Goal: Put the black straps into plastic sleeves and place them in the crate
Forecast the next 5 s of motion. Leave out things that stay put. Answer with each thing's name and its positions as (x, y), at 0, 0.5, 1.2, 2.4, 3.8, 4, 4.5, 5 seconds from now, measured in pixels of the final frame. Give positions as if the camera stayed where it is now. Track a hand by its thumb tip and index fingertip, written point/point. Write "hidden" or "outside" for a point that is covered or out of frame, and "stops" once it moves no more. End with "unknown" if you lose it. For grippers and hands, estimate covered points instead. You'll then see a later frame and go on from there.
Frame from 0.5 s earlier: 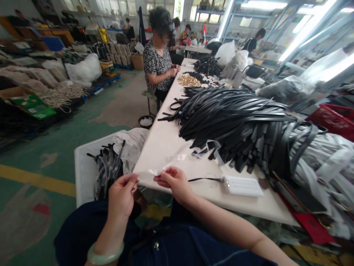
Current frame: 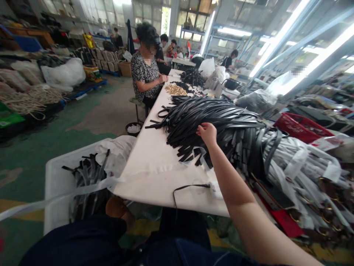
translucent plastic sleeve: (117, 200) (94, 217) (117, 216) (122, 216) (108, 220) (111, 218) (127, 207) (126, 212)
black strap: hidden hidden (139, 181) (166, 199) (125, 208) (126, 208) (127, 207) (135, 203)
right hand: (200, 126)/(200, 125) (178, 152)/(182, 153) (144, 185)/(138, 184) (112, 219)/(118, 218) (128, 210)/(137, 207) (129, 210)/(136, 208) (129, 209)/(143, 202) (136, 200)/(151, 196)

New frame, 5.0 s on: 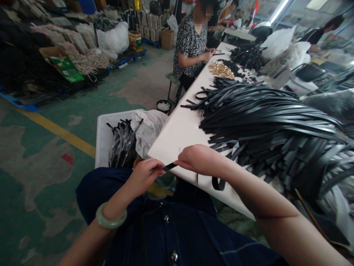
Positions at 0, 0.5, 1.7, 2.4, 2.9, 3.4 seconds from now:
translucent plastic sleeve: (157, 170) hidden (131, 159) (165, 160) (165, 164) (167, 164)
black strap: (171, 166) (211, 190) (175, 164) (177, 157) stops
left hand: (163, 170)/(165, 172) (166, 170)/(170, 173) (168, 163)/(170, 165) (163, 159)/(166, 159) (172, 162)/(175, 153) (173, 162)/(176, 153)
right hand: (175, 163)/(185, 165) (168, 173)/(178, 170) (184, 165)/(180, 165) (190, 156)/(195, 158) (190, 153)/(194, 156) (188, 153)/(192, 156)

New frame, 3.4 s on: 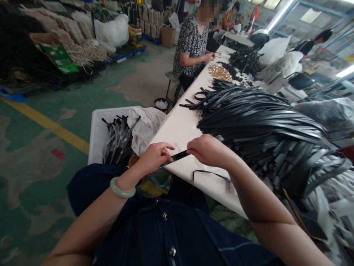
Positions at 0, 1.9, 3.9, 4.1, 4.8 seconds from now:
translucent plastic sleeve: (165, 163) (161, 187) hidden (120, 131) hidden
black strap: (177, 157) (158, 180) hidden (134, 131) (134, 131)
translucent plastic sleeve: hidden (185, 153) (185, 153) (185, 153) (152, 158)
right hand: (187, 152)/(191, 155) (167, 179)/(166, 177) unknown

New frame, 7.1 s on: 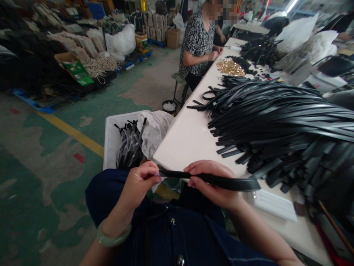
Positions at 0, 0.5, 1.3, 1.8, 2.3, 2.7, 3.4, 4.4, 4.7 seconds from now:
translucent plastic sleeve: (158, 182) (169, 180) (180, 181) (184, 178) (184, 183) (192, 176) (203, 154) (161, 169) (110, 162)
black strap: (218, 180) (203, 161) (202, 160) (202, 164) (195, 173) (203, 170) (203, 154) (162, 169) (110, 163)
left hand: (163, 178)/(163, 178) (176, 179)/(177, 183) (189, 172)/(188, 179) (190, 171)/(189, 178) (194, 165)/(193, 176) (200, 169)/(200, 177) (164, 166)/(162, 170) (151, 179)/(153, 178) unknown
right hand: (195, 181)/(191, 177) (196, 166)/(186, 161) (214, 151)/(199, 148) (216, 150)/(199, 148) (198, 167)/(187, 157) (217, 156)/(198, 150) (248, 149)/(235, 149) (175, 168)/(175, 171) (149, 122)/(150, 133)

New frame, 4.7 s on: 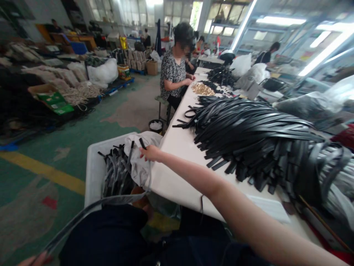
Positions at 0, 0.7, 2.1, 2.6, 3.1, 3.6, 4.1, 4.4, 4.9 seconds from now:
translucent plastic sleeve: hidden hidden (184, 201) (178, 201) (179, 202) (179, 213) (178, 213) (182, 210) (183, 211)
black strap: hidden hidden hidden (223, 171) (210, 174) (193, 168) (199, 174) (199, 177) (202, 182)
right hand: (140, 149)/(141, 159) (182, 154)/(189, 144) (250, 141)/(253, 144) (202, 192)/(205, 190) (192, 196)/(193, 195) (191, 180)/(194, 192) (191, 183)/(187, 185) (199, 177)/(191, 179) (199, 186)/(193, 186)

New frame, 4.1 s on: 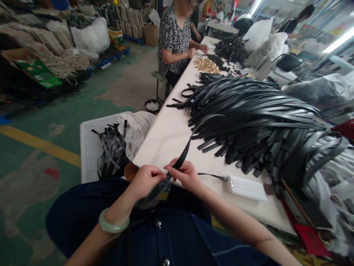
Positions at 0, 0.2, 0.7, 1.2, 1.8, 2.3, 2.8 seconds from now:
translucent plastic sleeve: (157, 191) (161, 188) (162, 189) (168, 182) (188, 175) (153, 168) (182, 167)
black strap: (183, 156) (181, 159) (184, 164) (179, 169) (188, 175) (153, 167) (145, 179)
left hand: (167, 177)/(165, 185) (169, 177)/(166, 184) (171, 177)/(169, 184) (175, 173)/(173, 179) (160, 204)/(157, 208) (145, 173)/(148, 172) (149, 185)/(145, 179)
right hand: (171, 164)/(168, 166) (180, 159)/(173, 160) (179, 168)/(174, 167) (178, 169)/(170, 159) (245, 117)/(236, 126) (154, 172)/(156, 170) (149, 184)/(149, 177)

